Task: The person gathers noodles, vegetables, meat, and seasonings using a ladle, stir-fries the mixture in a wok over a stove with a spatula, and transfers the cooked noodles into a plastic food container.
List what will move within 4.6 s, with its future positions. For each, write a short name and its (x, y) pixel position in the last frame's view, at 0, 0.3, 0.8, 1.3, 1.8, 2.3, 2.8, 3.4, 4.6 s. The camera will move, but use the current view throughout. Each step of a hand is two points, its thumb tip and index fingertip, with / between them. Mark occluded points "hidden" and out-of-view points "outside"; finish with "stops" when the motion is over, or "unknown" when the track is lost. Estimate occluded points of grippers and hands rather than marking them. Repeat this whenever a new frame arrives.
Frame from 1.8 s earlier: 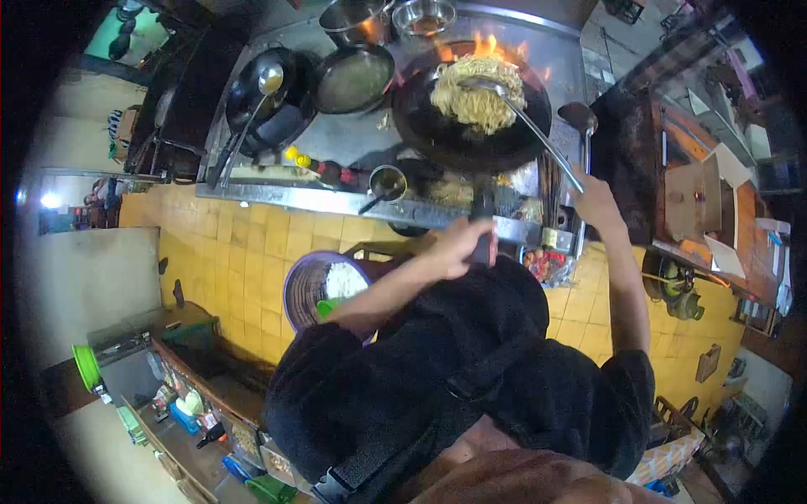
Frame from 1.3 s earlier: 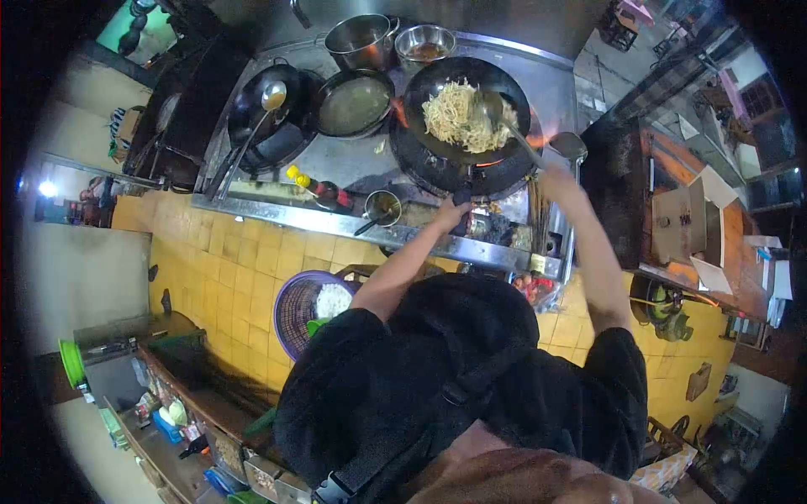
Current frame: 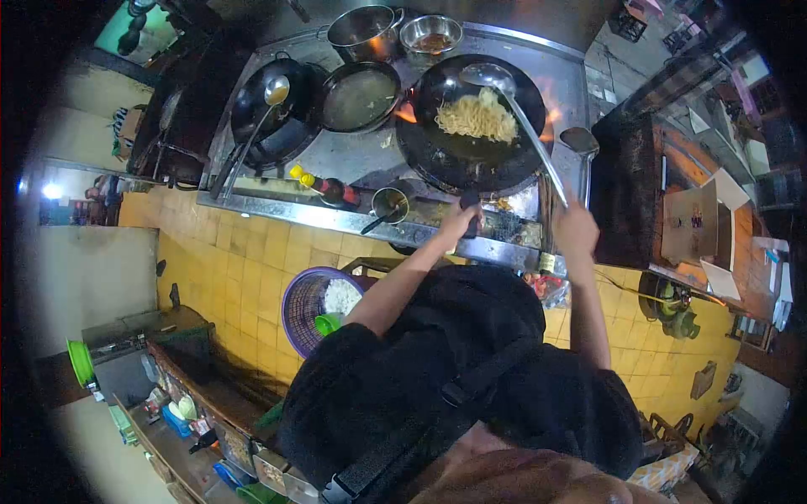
black wok with handle: (477, 113) (477, 104) (475, 105) (474, 131) (473, 131) (479, 108) stops
long steel ladle: (530, 131) (526, 136) (505, 160) (502, 170) (526, 165) (527, 146) (514, 128) (518, 176) (514, 139)
stir-fried noodles: (477, 118) (473, 114) (463, 116) (473, 146) (475, 123) (469, 112) (472, 113) (490, 114) (478, 112)
left hand: (482, 209)/(480, 212) (480, 205)/(478, 202) (476, 199)/(476, 205) (486, 201)/(484, 211) (489, 219)/(487, 230) (469, 199)/(466, 201) (451, 256)/(449, 246) (456, 216)/(452, 214) (472, 229)/(461, 221)
right hand: (560, 209)/(565, 182) (550, 199)/(553, 176) (536, 211)/(538, 188) (559, 228)/(555, 202) (567, 219)/(568, 195) (549, 187)/(554, 184) (534, 173)/(546, 176) (538, 228)/(551, 222) (537, 197)/(539, 187)

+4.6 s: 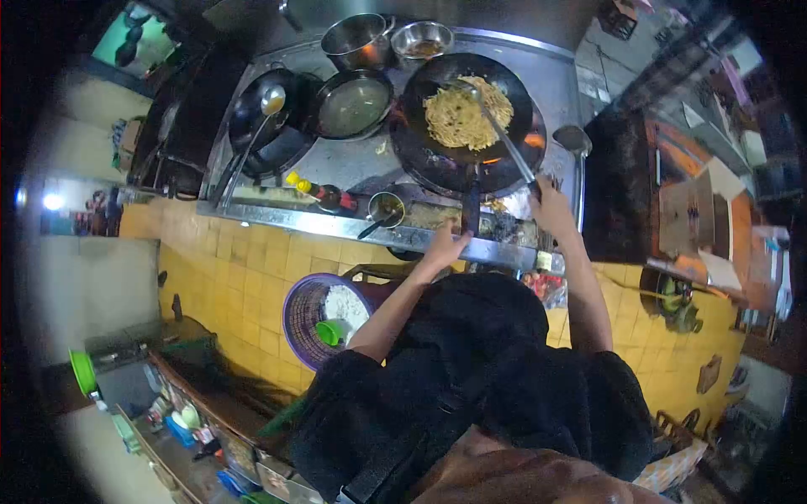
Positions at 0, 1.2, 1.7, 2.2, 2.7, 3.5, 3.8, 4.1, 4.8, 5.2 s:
black wok with handle: (468, 107) (467, 106) (466, 137) (466, 131) (466, 110) (467, 132) (465, 130) (469, 110) stops
long steel ladle: (504, 139) (492, 160) (498, 166) (516, 150) (493, 148) (518, 174) (535, 144) (502, 141) (480, 171) (479, 174)
stir-fried noodles: (468, 113) (463, 116) (468, 122) (470, 119) (471, 106) (467, 131) (467, 114) stops
left hand: (467, 230)/(456, 222) (491, 197)/(493, 205) (499, 229)/(499, 236) (486, 228)/(484, 231) (486, 199)/(484, 204) (487, 213)/(485, 220) (483, 223)/(485, 228) (474, 210)/(467, 201) (334, 336)/(334, 341) (333, 334)/(341, 335)
right hand: (529, 194)/(532, 185) (534, 217)/(534, 196) (554, 240)/(555, 214) (554, 209)/(556, 203) (525, 196)/(533, 199) (569, 235)/(565, 211) (583, 227)/(587, 203) (542, 202)/(544, 182) (488, 216)/(493, 220) (495, 226)/(505, 216)

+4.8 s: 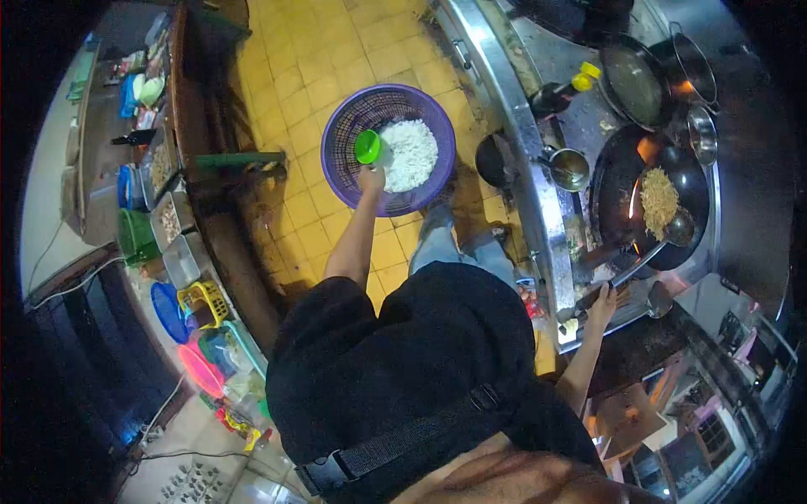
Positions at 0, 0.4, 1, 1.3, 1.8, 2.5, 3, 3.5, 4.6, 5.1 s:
long steel ladle: (641, 262) (634, 257) (626, 253) (622, 259) (629, 261) (629, 267) (650, 267) (668, 287) (665, 259) (668, 259)
small green plastic bowl: (368, 147) (367, 147) (381, 141) (397, 160) (412, 161) (403, 150) (662, 227) (732, 243) (502, 252) (502, 252)
left hand: (383, 166)/(373, 167) (372, 156)/(376, 162) (381, 156)/(382, 138) (391, 165)/(393, 147) (406, 172)/(406, 149) (398, 159)/(387, 142) (638, 214)/(636, 179) (696, 223)/(704, 182) (589, 259)/(577, 250) (607, 261)/(599, 262)
right hand: (607, 283)/(601, 284) (599, 290)/(604, 289) (587, 297)/(598, 296) (581, 296)/(589, 297) (576, 312)/(585, 307) (591, 310)/(598, 305) (604, 288)/(608, 281) (617, 312)/(632, 313) (625, 292)/(619, 296) (632, 284)/(626, 289)

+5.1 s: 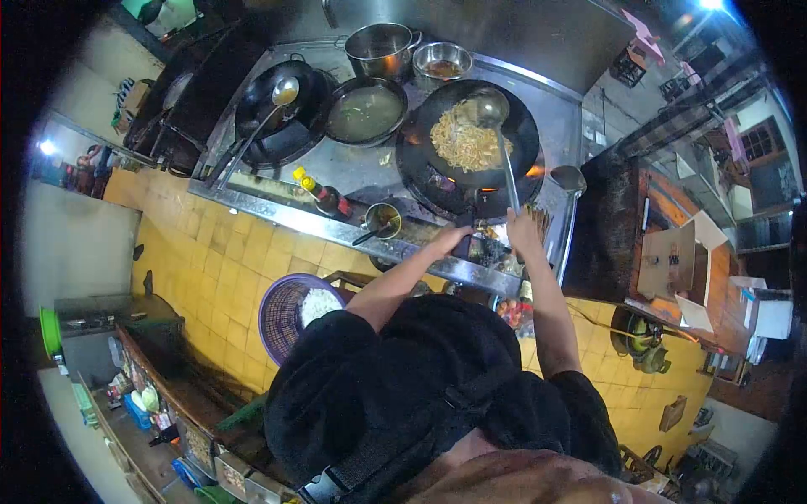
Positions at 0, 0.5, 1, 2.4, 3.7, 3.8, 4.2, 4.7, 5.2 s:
black wok with handle: (472, 132) (472, 155) (476, 159) (474, 154) (474, 161) (475, 161) (477, 157) (476, 136) (475, 136)
long steel ladle: (507, 161) (501, 197) (524, 189) (515, 200) (509, 204) (508, 200) (539, 184) (535, 181) (496, 186)
stir-fried noodles: (469, 136) (473, 166) (480, 148) (474, 155) (477, 151) (472, 156) (480, 137) (474, 143) (467, 147)
left hand: (473, 228)/(473, 236) (479, 228)/(476, 236) (487, 263)/(486, 267) (481, 231)/(480, 240) (492, 261)/(490, 267) (498, 264)/(496, 270) (484, 264)/(481, 269) (473, 227)/(469, 230) (471, 223)/(472, 227)
right hand: (509, 212)/(517, 218) (552, 260)/(551, 232) (561, 254)/(563, 230) (553, 256)/(549, 233) (548, 262)/(548, 234) (548, 262)/(546, 235) (566, 254)/(568, 228) (535, 238)/(541, 216) (520, 239)/(519, 217)

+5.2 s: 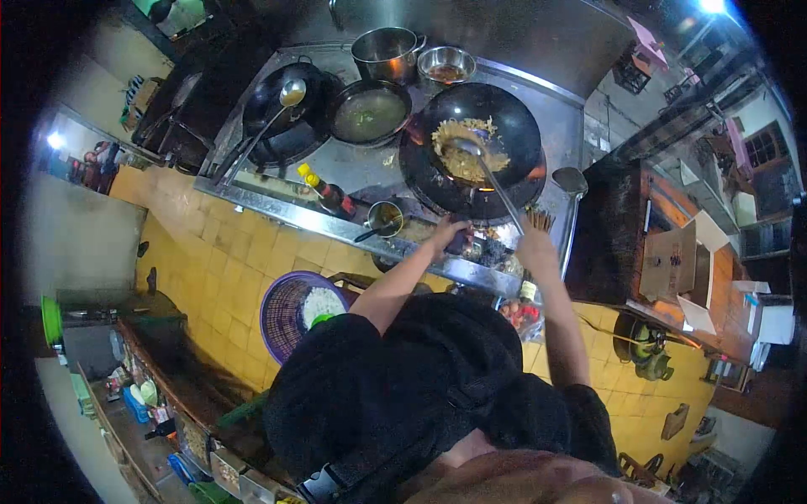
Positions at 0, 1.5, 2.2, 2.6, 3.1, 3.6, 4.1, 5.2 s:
black wok with handle: (477, 137) (478, 137) (474, 135) (473, 160) (481, 159) (478, 135) (479, 133) (482, 160)
long steel ladle: (496, 184) (513, 173) (489, 173) (501, 195) (517, 194) (508, 174) (507, 173) (519, 210)
stir-fried noodles: (469, 149) (477, 143) (470, 141) (474, 168) (485, 147) (478, 144) (468, 142) (479, 160)
left hand: (471, 222)/(472, 225) (474, 223)/(470, 223) (473, 226)/(475, 232) (488, 220)/(483, 226) (482, 242)/(482, 247) (472, 225)/(472, 226) (471, 225)/(470, 225) (477, 234)/(474, 240)
right hand: (519, 237)/(519, 216) (533, 225)/(537, 207) (511, 230)/(516, 210) (544, 248)/(542, 224) (545, 252)/(551, 232) (529, 228)/(535, 210) (525, 233)/(527, 219) (544, 266)/(549, 242)

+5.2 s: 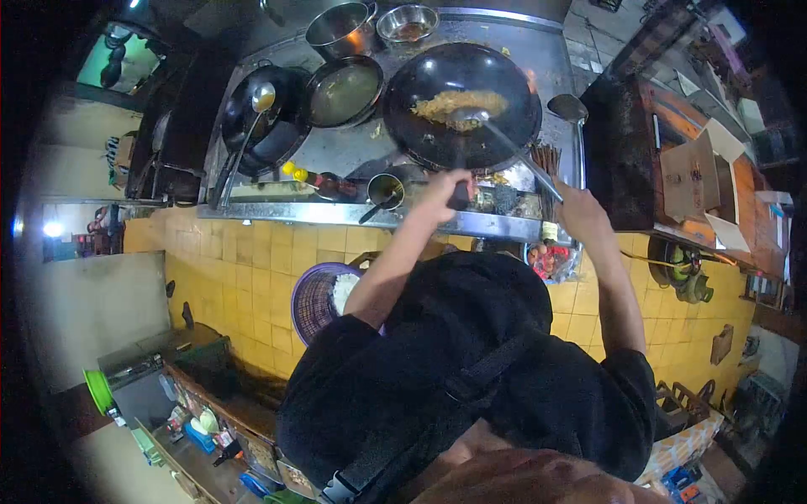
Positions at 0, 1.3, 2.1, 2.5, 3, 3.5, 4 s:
black wok with handle: (462, 107) (458, 84) (498, 111) (488, 112) (464, 111) stops
long steel ladle: (516, 150) (484, 124) (514, 158) (509, 164) (501, 164) (499, 156) (499, 148)
stir-fried noodles: (459, 107) (446, 95) (491, 106) (480, 107) (456, 112) (466, 106) (463, 99)
left hand: (477, 185)/(476, 192) (474, 177)/(475, 181) (483, 185)/(478, 194) (471, 193)/(466, 204) (467, 184)/(465, 194) (487, 217)/(486, 222) (492, 216)/(490, 226)
right hand: (557, 204)/(556, 177) (516, 175)/(518, 161) (552, 211)/(547, 193) (543, 218)/(541, 202) (538, 222)/(534, 202) (532, 222)/(536, 202) (539, 212)/(541, 195)

